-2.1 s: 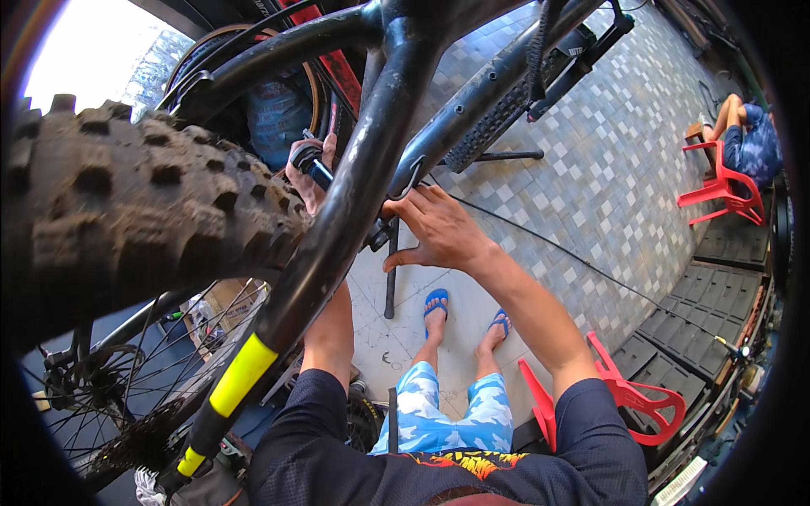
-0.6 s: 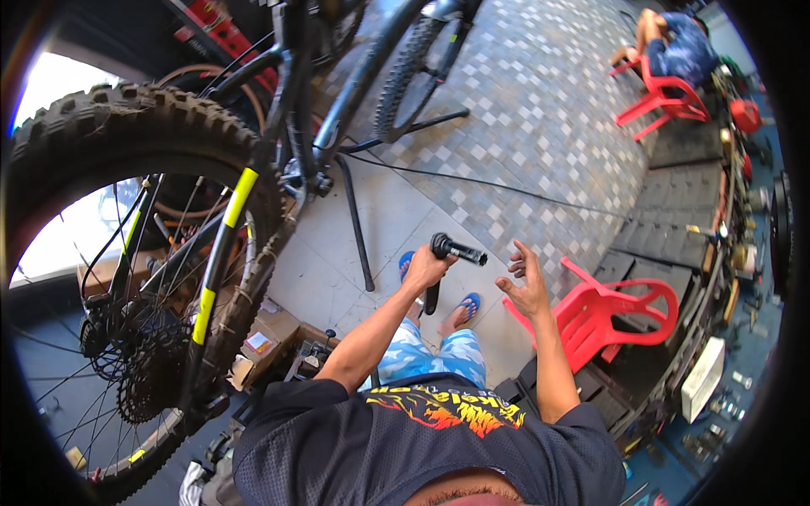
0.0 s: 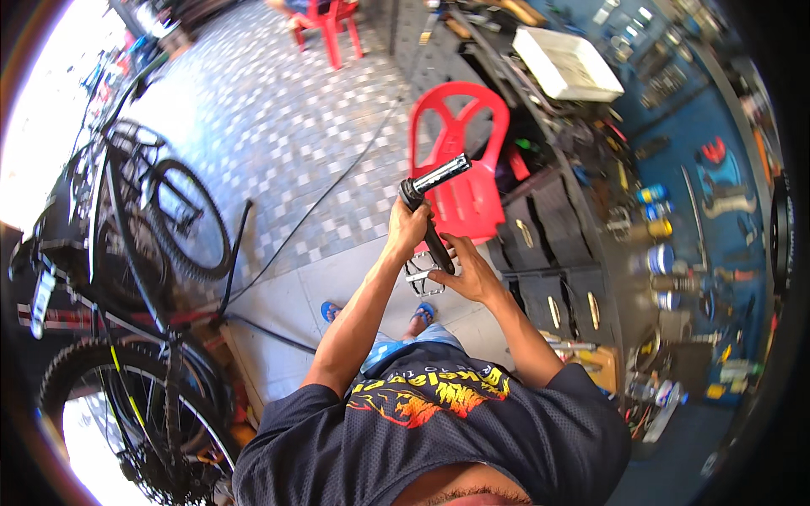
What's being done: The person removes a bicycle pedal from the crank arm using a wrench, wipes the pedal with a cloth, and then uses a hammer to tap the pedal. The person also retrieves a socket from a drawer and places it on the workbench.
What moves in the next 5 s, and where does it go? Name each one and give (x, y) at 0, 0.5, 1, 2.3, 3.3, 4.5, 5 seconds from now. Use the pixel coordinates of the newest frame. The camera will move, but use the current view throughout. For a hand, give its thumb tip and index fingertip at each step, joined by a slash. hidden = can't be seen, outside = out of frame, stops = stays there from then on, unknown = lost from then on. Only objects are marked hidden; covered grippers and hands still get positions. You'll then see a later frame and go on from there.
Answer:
black crank arm with spindle and pedal: (423, 220) (550, 247) (580, 211) (600, 178) stops
round silver socket: hidden hidden hidden hidden hidden (429, 171) (313, 175)
left hand: (428, 201)/(425, 204) (575, 240)/(568, 242) (597, 206)/(593, 188) (673, 74)/(665, 52) (656, 34)/(655, 21) (433, 182)/(427, 161) (311, 177)/(316, 167)
right hand: (429, 279)/(444, 235) (552, 277)/(551, 270) (581, 226)/(575, 225) (632, 264)/(634, 257) (624, 298)/(627, 292) (511, 192)/(512, 178) (395, 136)/(395, 131)

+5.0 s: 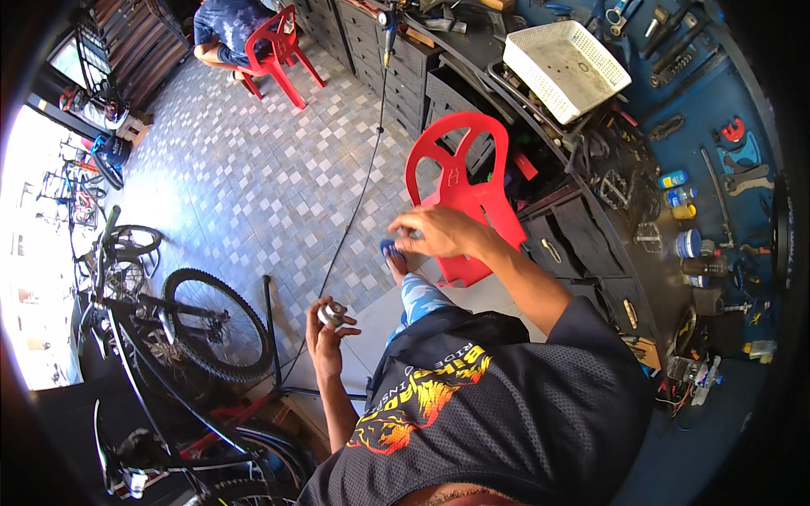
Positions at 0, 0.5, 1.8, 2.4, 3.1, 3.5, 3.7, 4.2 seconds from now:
round silver socket: (330, 314) (331, 168) (421, 152) (414, 167) (417, 170) hidden hidden hidden
red plastic chair: (466, 196) (472, 210) (486, 216) stops
black tool drawer: (449, 108) (449, 108) (448, 116) (447, 127) (450, 129) (452, 135) (451, 133) (448, 117)
blue-handled ratchet wrench: hidden hidden hidden hidden hidden (436, 97) (426, 102) (408, 142)
left hand: (330, 321)/(328, 298) (327, 147)/(340, 160) (433, 136)/(433, 145) (426, 151)/(425, 159) (428, 148)/(425, 160) (425, 160)/(427, 167) (426, 163)/(426, 169) (431, 136)/(426, 153)
right hand: (401, 247)/(398, 232) (402, 169)/(414, 166) (422, 152)/(427, 149) (433, 94)/(437, 105) (430, 101)/(433, 109) (425, 97)/(424, 103) (413, 109)/(412, 116) (382, 164)/(391, 174)

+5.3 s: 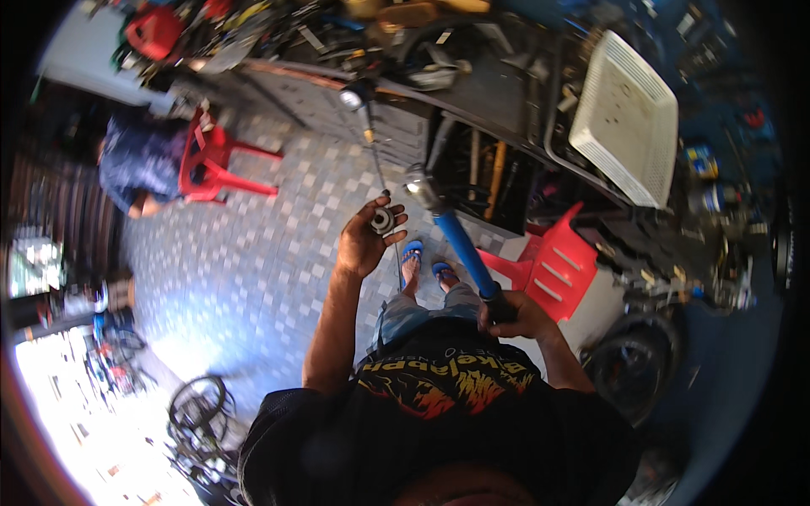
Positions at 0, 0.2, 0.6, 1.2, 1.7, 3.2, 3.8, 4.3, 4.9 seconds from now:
round silver socket: (381, 221) (343, 248) (311, 372) (358, 435) (382, 349) (395, 223) (374, 204) (371, 217) (364, 220)
blue-handled ratchet wrench: (461, 245) (442, 225) (378, 328) (372, 440) (413, 364) hidden hidden hidden hidden
left hand: (370, 209)/(387, 200) (315, 246)/(341, 224) (280, 395)/(291, 354) (357, 460)/(335, 422) (381, 352)/(366, 330) (404, 226)/(406, 217) (382, 210)/(387, 200) (377, 221)/(380, 213) (370, 224)/(371, 217)
right hand: (484, 324)/(480, 302) (468, 278)/(470, 267) (428, 347)/(430, 338) (415, 424)/(411, 408) (462, 353)/(459, 315) (514, 205)/(518, 203) (484, 232)/(491, 230) (463, 263)/(470, 262) (456, 264)/(465, 260)

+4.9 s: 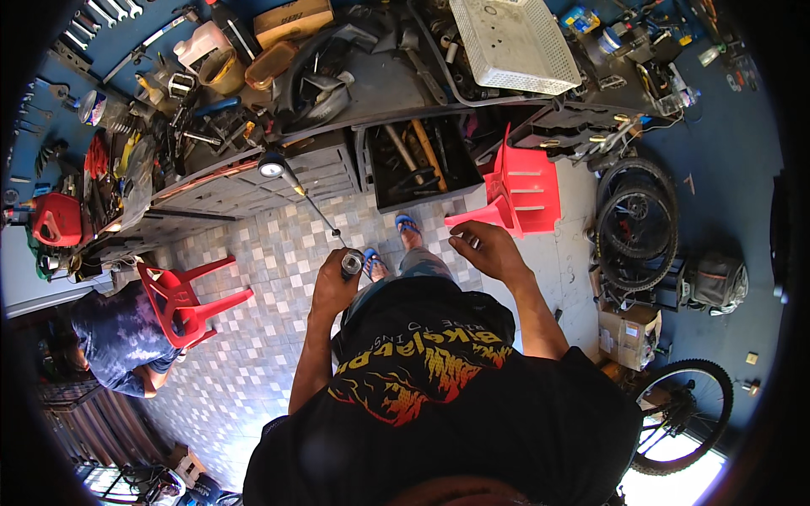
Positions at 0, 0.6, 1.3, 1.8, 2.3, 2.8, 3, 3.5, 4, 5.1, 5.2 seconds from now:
round silver socket: (352, 263) (354, 258) (377, 241) (364, 240) (379, 231) (392, 225) (391, 230) (404, 255) hidden hidden hidden
black tool drawer: (419, 162) (419, 162) (419, 162) (419, 162) (418, 167) (416, 168) (416, 171) (423, 183) (425, 182) (417, 186) (417, 185)
blue-handled ratchet wrench: hidden (354, 310) hidden hidden (369, 255) (410, 249) (409, 254) (419, 273) (417, 259) stops
rubber mallet with wooden handle: (427, 149) (427, 149) (427, 149) (427, 149) (427, 149) (427, 149) (427, 149) (427, 149) (427, 149) (430, 194) (428, 211)
left hand: (360, 263)/(356, 256) (367, 260)/(361, 256) (390, 241)/(386, 238) (376, 237)/(370, 236) (369, 211)/(366, 224) (381, 206)/(390, 220) (386, 215)/(389, 222) (398, 240)/(398, 249) (401, 241)/(398, 238) stops
right hand: (453, 243)/(457, 235) (457, 221)/(461, 214) (545, 101)/(561, 77) (500, 145)/(507, 125) (443, 190)/(440, 200) (435, 203)/(433, 203) (437, 209)/(433, 207) (447, 229)/(444, 226) (442, 234)/(441, 238) (451, 233)/(448, 204) (454, 246)/(448, 217)

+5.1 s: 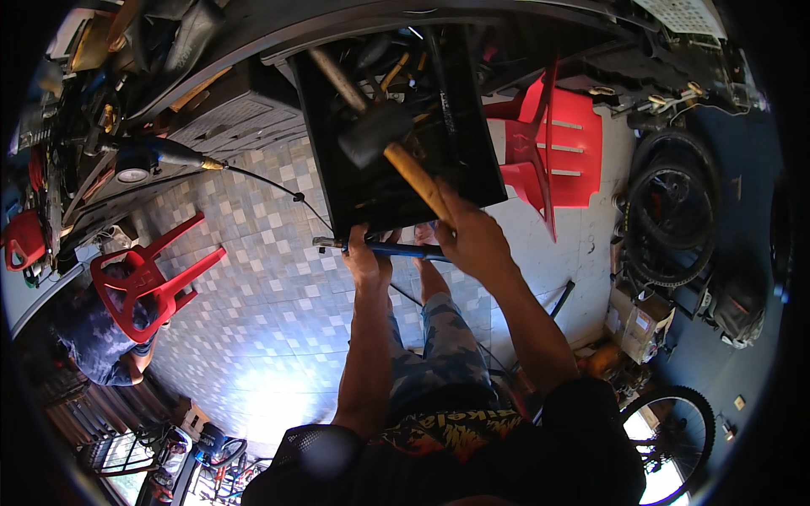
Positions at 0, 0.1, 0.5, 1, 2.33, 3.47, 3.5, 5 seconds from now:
rubber mallet with wooden handle: (408, 167) (402, 196) (395, 195) (414, 217) stops
right hand: (442, 227)/(442, 178) (445, 247)/(439, 199) (424, 233)/(421, 199) (333, 72)/(365, 24) (393, 96)/(406, 61) (384, 137)/(393, 98) (381, 142)/(388, 103) (469, 228)/(470, 231)

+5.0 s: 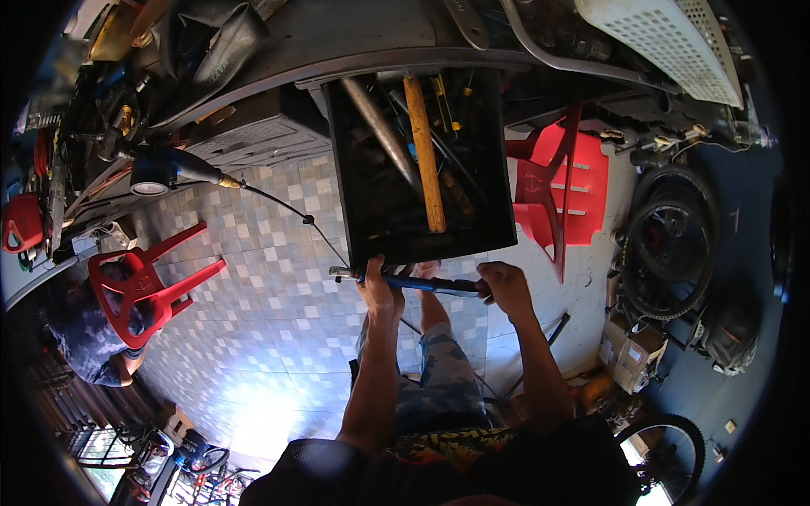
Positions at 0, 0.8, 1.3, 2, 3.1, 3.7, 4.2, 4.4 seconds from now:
round silver socket: hidden hidden (371, 233) outside hidden hidden hidden hidden
black tool drawer: (423, 171) (400, 110) (418, 121) (418, 121) (418, 121) hidden hidden hidden
blue-handled ratchet wrench: (414, 282) (379, 198) (394, 274) (399, 422) (660, 264) (646, 314) (638, 285) (639, 286)
left hand: (376, 254)/(380, 247) (362, 140)/(360, 147) (291, 267)/(375, 173) outside/(201, 404) unknown
right hand: (480, 266)/(479, 267) (442, 143)/(451, 126) (402, 300)/(408, 273) (405, 445)/(435, 424) (641, 305)/(661, 273) (625, 332)/(640, 325) (618, 306)/(632, 300) (618, 306)/(632, 301)

